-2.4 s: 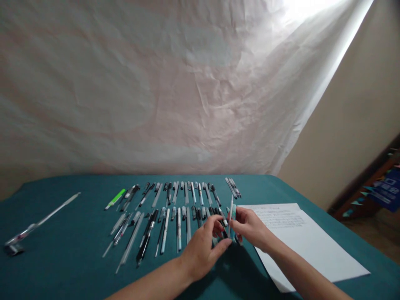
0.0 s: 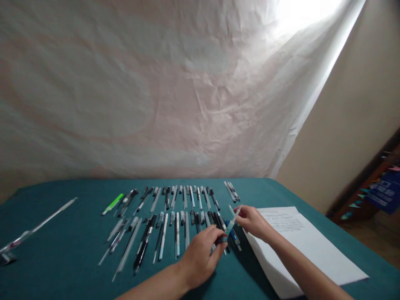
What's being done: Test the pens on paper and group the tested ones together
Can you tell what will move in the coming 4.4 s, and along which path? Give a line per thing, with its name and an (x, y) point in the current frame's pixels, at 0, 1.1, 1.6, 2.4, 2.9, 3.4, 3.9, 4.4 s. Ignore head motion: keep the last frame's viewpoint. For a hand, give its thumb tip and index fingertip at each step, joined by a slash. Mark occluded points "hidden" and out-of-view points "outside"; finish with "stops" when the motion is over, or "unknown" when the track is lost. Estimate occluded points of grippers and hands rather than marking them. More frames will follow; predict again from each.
mint green pen: (232, 223) (233, 217) (233, 216) (230, 217) (228, 215) (228, 216) (227, 218) (224, 218)
left hand: (225, 244)/(228, 243) (223, 242)/(227, 241) (222, 239)/(226, 237) (221, 237)/(223, 235) (220, 235)/(222, 233) (218, 235)/(220, 235) (216, 236)/(219, 236) (213, 231)/(216, 231)

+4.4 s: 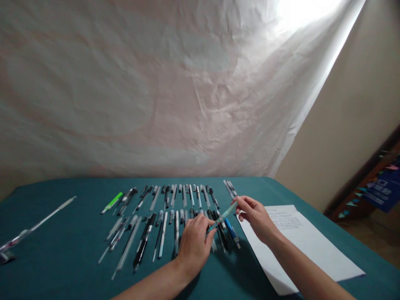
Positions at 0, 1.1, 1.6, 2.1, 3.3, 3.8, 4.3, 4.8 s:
mint green pen: (223, 217) (227, 220) (227, 217) (248, 202) (240, 203) (261, 216) (270, 231) (272, 232)
sheet of paper with writing: (296, 245) (296, 245) (296, 245) (293, 243) (278, 245) (278, 241) stops
left hand: (213, 229)/(215, 229) (230, 250)/(234, 233) (228, 248)/(236, 245) (237, 269)/(240, 252) (246, 288)/(252, 266) outside/(259, 262) outside/(259, 260) (269, 298)/(260, 261)
right hand: (239, 199)/(235, 205) (228, 222)/(221, 211) (227, 223)/(221, 215) (250, 211)/(240, 203) (243, 211)/(233, 205) (254, 213)/(248, 214) (254, 226)/(252, 229) (255, 230)/(258, 237)

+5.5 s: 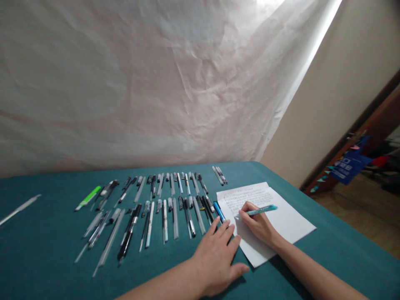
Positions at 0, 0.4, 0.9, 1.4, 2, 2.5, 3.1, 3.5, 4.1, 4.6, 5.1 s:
mint green pen: (258, 211) (258, 211) (258, 211) (251, 237) (241, 238) (230, 218) (226, 174) stops
blue pen barrel: (219, 212) (219, 212) (219, 212) (219, 212) (219, 212) (219, 212) (219, 212) (219, 212) (217, 214) (218, 209) (197, 217)
left hand: (255, 273)/(245, 239) (253, 273)/(244, 240) (255, 274)/(245, 239) (251, 269)/(251, 235) (251, 280)/(245, 264) (241, 262)/(241, 241) (207, 240)/(210, 231) (205, 238)/(208, 234) (206, 237)/(209, 233) (206, 234)/(211, 230) (200, 219)/(202, 224)
right hand: (241, 212)/(245, 218) (242, 212)/(245, 218) (242, 212)/(245, 218) (235, 221)/(230, 217) (232, 225)/(229, 226) (230, 216)/(229, 223) (224, 171)/(226, 172) (223, 172)/(224, 171) (217, 215)/(216, 204) (220, 212)/(217, 203) (205, 225)/(207, 220)

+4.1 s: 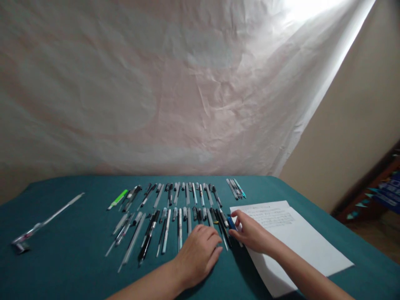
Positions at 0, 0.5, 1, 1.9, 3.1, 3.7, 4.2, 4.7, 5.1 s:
blue pen barrel: (233, 227) (234, 222) (215, 227) (212, 221) (219, 231) (216, 228) stops
thin pen refill: hidden hidden hidden hidden (231, 215) (221, 208) stops
left hand: (221, 249)/(224, 246) (222, 247)/(226, 244) (217, 230)/(218, 236) (214, 227)/(217, 224) (221, 236)/(222, 235) (218, 233)/(219, 232) stops
right hand: (232, 229)/(231, 217) (235, 226)/(233, 216) (221, 237)/(223, 232) (241, 229)/(235, 224) (228, 221)/(226, 222) (234, 217)/(227, 211) (232, 216)/(228, 211) (233, 213)/(226, 209) (232, 202)/(230, 203)

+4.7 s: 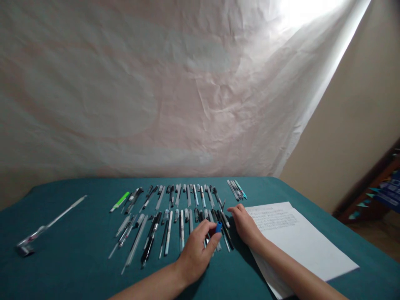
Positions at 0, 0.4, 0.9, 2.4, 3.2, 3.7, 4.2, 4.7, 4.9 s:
grey and white pen grip section: (227, 223) (227, 223) (227, 223) (227, 223) (226, 216) (232, 200) (229, 197) (222, 209) (222, 209)
right hand: (234, 214)/(227, 210) (233, 203)/(231, 204) (228, 191)/(226, 193) (220, 212)/(223, 211) (226, 217)/(227, 213) (232, 198)/(229, 200) (234, 194)/(232, 193) (223, 210)/(223, 209) (221, 211)/(222, 210)

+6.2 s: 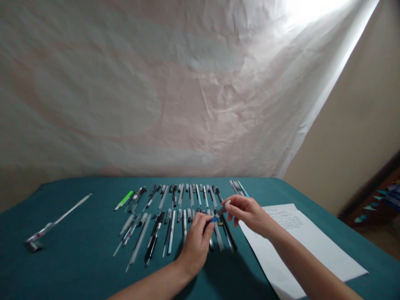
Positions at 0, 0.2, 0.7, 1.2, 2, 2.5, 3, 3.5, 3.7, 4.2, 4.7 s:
grey and white pen grip section: (223, 209) (224, 210) (226, 213) (228, 217) (229, 219) (229, 218) (229, 215) (230, 216) (229, 220) (226, 214) (226, 201)
left hand: (214, 223)/(219, 220) (214, 223)/(219, 220) (216, 224)/(222, 219) (217, 227)/(224, 221) (218, 228)/(224, 224) (218, 227)/(223, 223) (218, 226)/(222, 223) (219, 227)/(222, 224) (219, 228)/(223, 225) (218, 226)/(221, 223) (219, 230)/(220, 215)
right hand: (227, 206)/(223, 208) (228, 207)/(225, 209) (231, 212)/(228, 212) (233, 211)/(240, 220) (231, 209)/(241, 224) (232, 210)/(239, 224) (233, 217)/(232, 217) (233, 219)/(230, 216) (233, 219)/(234, 223) (227, 223)/(223, 212) (224, 217)/(220, 213)

